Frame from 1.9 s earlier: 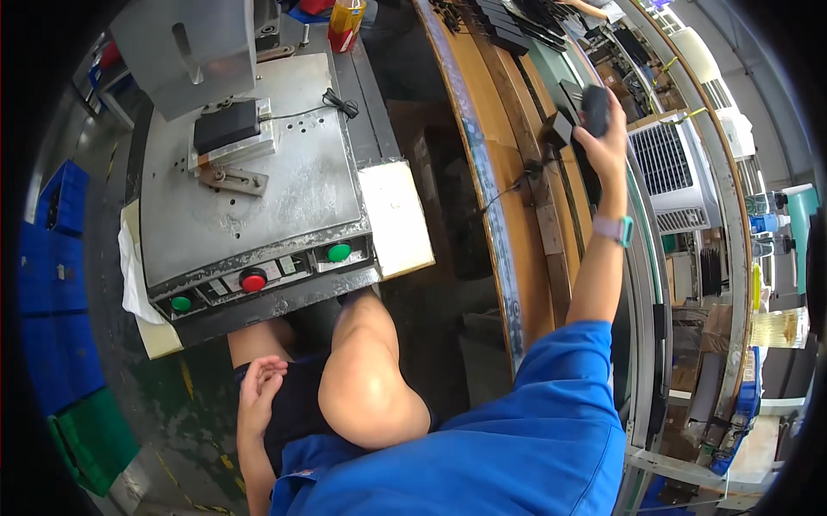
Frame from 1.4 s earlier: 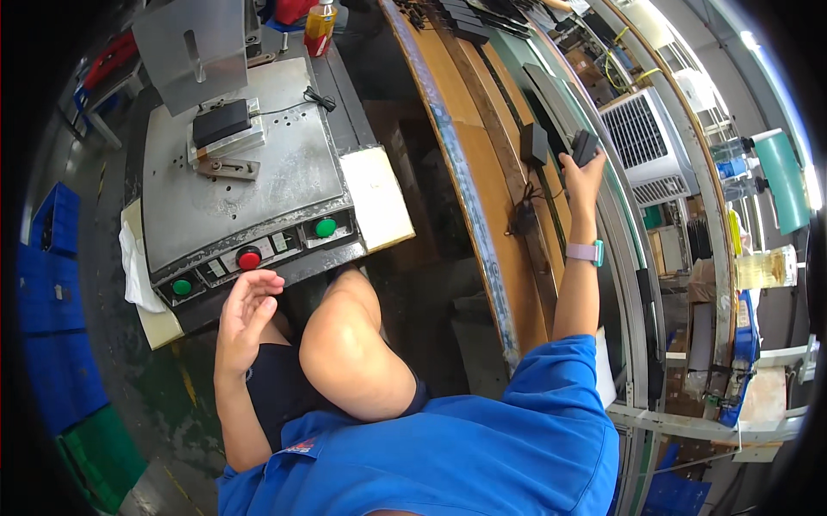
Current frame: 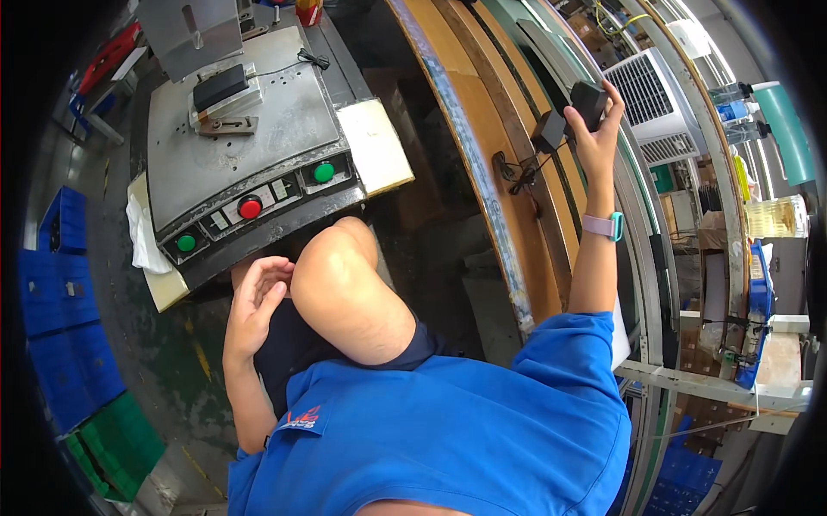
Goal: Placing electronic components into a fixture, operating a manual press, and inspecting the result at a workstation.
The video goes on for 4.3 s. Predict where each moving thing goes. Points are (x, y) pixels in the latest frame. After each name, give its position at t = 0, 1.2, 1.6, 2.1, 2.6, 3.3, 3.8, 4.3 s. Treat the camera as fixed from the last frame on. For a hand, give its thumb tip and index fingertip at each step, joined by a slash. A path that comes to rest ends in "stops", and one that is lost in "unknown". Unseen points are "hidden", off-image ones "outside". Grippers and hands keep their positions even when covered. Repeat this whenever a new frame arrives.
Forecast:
black power adapter with cord: (220, 88) (221, 117) (220, 268) (199, 250) (323, 58) hidden hidden hidden
black power adapter with cord: (588, 106) (349, 32) (215, 86) (217, 95) (217, 95) (217, 95) (217, 95) (172, 132)
black power adapter with cord: (549, 130) (549, 130) (549, 130) (549, 130) (549, 130) (542, 133) (627, 68) (387, 40)
left hand: (284, 285)/(287, 267) (207, 128)/(195, 90) (187, 262)/(198, 230) (212, 254)/(193, 230) (258, 204)/(236, 146) (390, 290)/(387, 267) (202, 134)/(186, 126) (154, 145)/(158, 111)
right hand: (577, 108)/(615, 86) (349, 40)/(357, 16) (236, 92)/(214, 68) (337, 176)/(290, 120) (326, 101)/(325, 54) (560, 128)/(592, 126) (598, 68)/(621, 55) (374, 53)/(379, 34)

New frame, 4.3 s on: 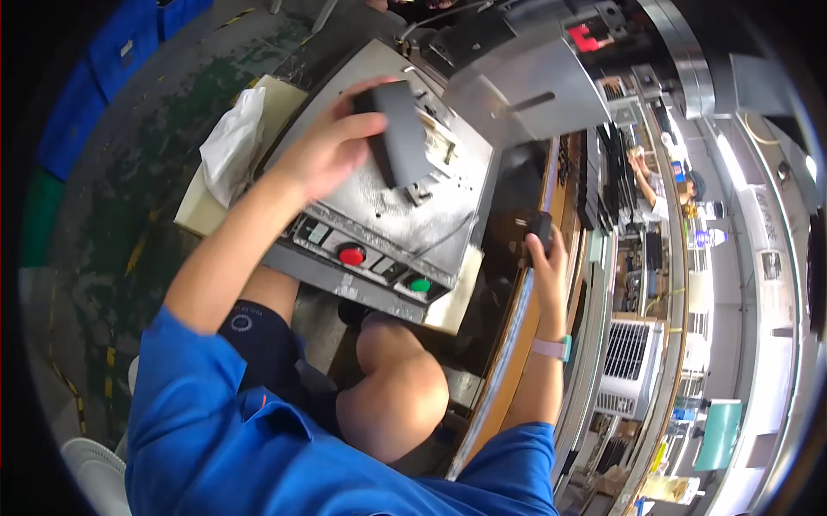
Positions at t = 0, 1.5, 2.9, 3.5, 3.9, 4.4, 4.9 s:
black power adapter with cord: (395, 133) (602, 331) hidden hidden hidden hidden hidden
black power adapter with cord: (540, 233) (470, 179) (438, 135) (286, 239) (270, 233) (451, 295) (574, 442)
black power adapter with cord: hidden hidden (675, 376) (458, 144) (432, 135) stops
left hand: (376, 122)/(394, 85) (425, 421)/(452, 382) (405, 134)/(417, 83) (264, 222)/(283, 190) (284, 243)/(270, 206) (410, 230)/(404, 185) (528, 431)/(514, 331)
right hand: (527, 236)/(538, 221) (586, 346)/(604, 337) (656, 351)/(675, 363) (451, 162)/(468, 131) (432, 239)/(447, 173) (398, 331)/(425, 243) (547, 434)/(553, 348)

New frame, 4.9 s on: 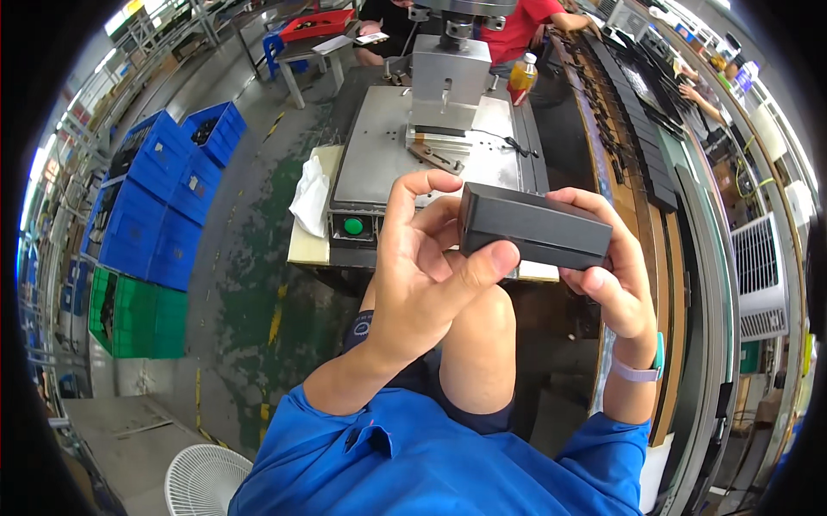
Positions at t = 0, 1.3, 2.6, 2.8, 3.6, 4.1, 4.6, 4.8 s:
black power adapter with cord: (534, 228) (583, 286) (608, 316) (675, 256) hidden hidden hidden hidden
black power adapter with cord: (439, 130) (439, 130) (439, 130) (439, 130) (439, 130) (439, 130) (444, 118) (399, 149)
black power adapter with cord: (663, 201) (663, 201) (663, 201) (663, 201) (654, 188) (709, 270) (658, 186) (581, 197)
left hand: (509, 252)/(456, 177) (504, 293)/(512, 291) (535, 333)/(565, 331) (510, 357)/(545, 334) (508, 370)/(515, 363) (477, 304)/(482, 291) (431, 129)/(420, 90) (376, 144)/(381, 117)
right hand: (578, 279)/(554, 200) (567, 310)/(592, 285) (579, 348)/(598, 315) (673, 277)/(688, 270) (650, 193)/(678, 204) (690, 262)/(717, 259) (635, 198)/(644, 159) (569, 197)/(566, 189)

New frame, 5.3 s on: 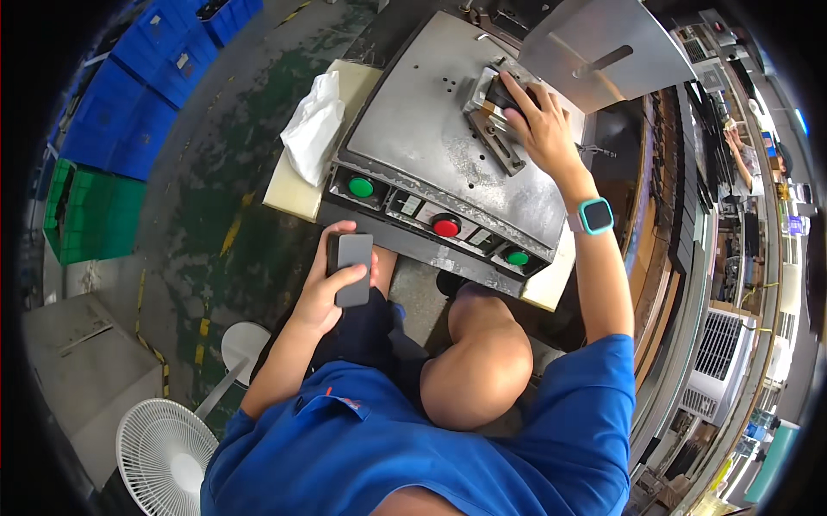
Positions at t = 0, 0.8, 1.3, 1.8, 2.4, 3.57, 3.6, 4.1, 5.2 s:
black power adapter with cord: (351, 268) (574, 235) (657, 437) hidden hidden hidden hidden hidden hidden
smartphone in colorful case: hidden (547, 489) (547, 489) (543, 485) (530, 494) (557, 493) stops
left hand: (358, 264)/(357, 225) (535, 234)/(541, 175) (486, 367)/(505, 339) (495, 369)/(514, 341) unknown
right hand: (513, 113)/(517, 74) (559, 269)/(540, 230) (656, 438)/(661, 447) (533, 474)/(548, 484) (510, 493)/(523, 498) (493, 411)/(499, 405) (493, 411)/(499, 405) (490, 412)/(495, 407) (494, 421)/(493, 417)

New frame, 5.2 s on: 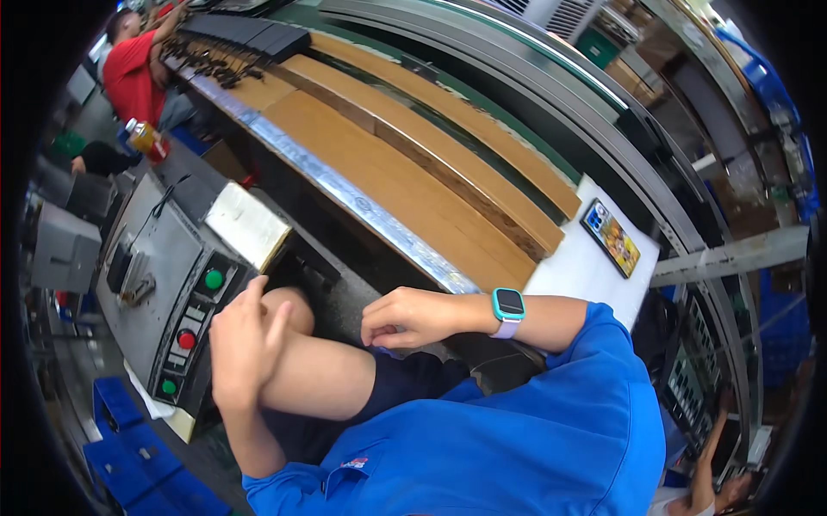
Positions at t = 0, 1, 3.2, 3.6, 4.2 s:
left hand: (279, 305)/(262, 287) (305, 303)/(283, 284) (298, 275)/(279, 266) (298, 274)/(280, 267) (303, 298)/(283, 294)
right hand: (377, 345)/(372, 343) (391, 330)/(384, 330) (394, 336)/(387, 335) unknown

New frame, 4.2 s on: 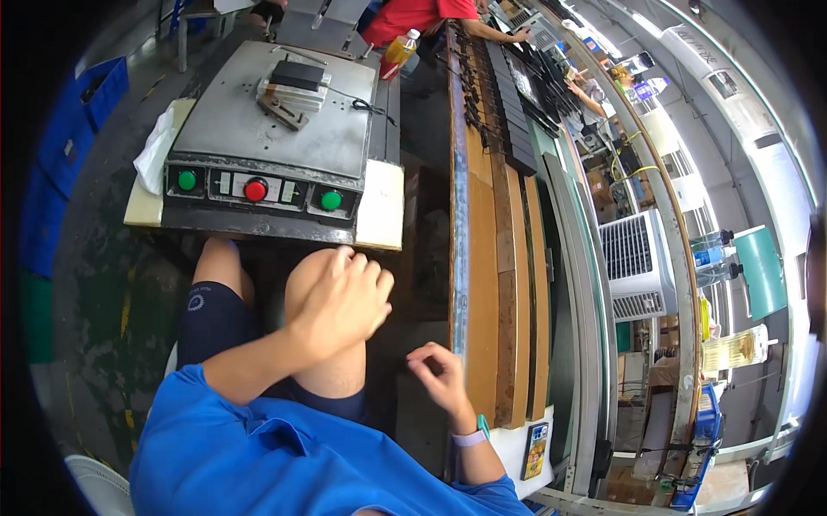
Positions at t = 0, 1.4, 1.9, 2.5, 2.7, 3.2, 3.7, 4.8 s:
black power adapter with cord: hidden hidden hidden (557, 303) (557, 303) hidden hidden (712, 316)
row of black power adapters: (519, 148) (502, 153) (516, 208) (533, 238) stops
left hand: (383, 303)/(377, 284) (349, 356)/(362, 355) (165, 326)/(181, 301) (54, 276)/(55, 241) unknown
right hand: (408, 368)/(407, 363) (482, 128)/(511, 114) (478, 177)/(514, 157) (478, 214)/(516, 187) unknown

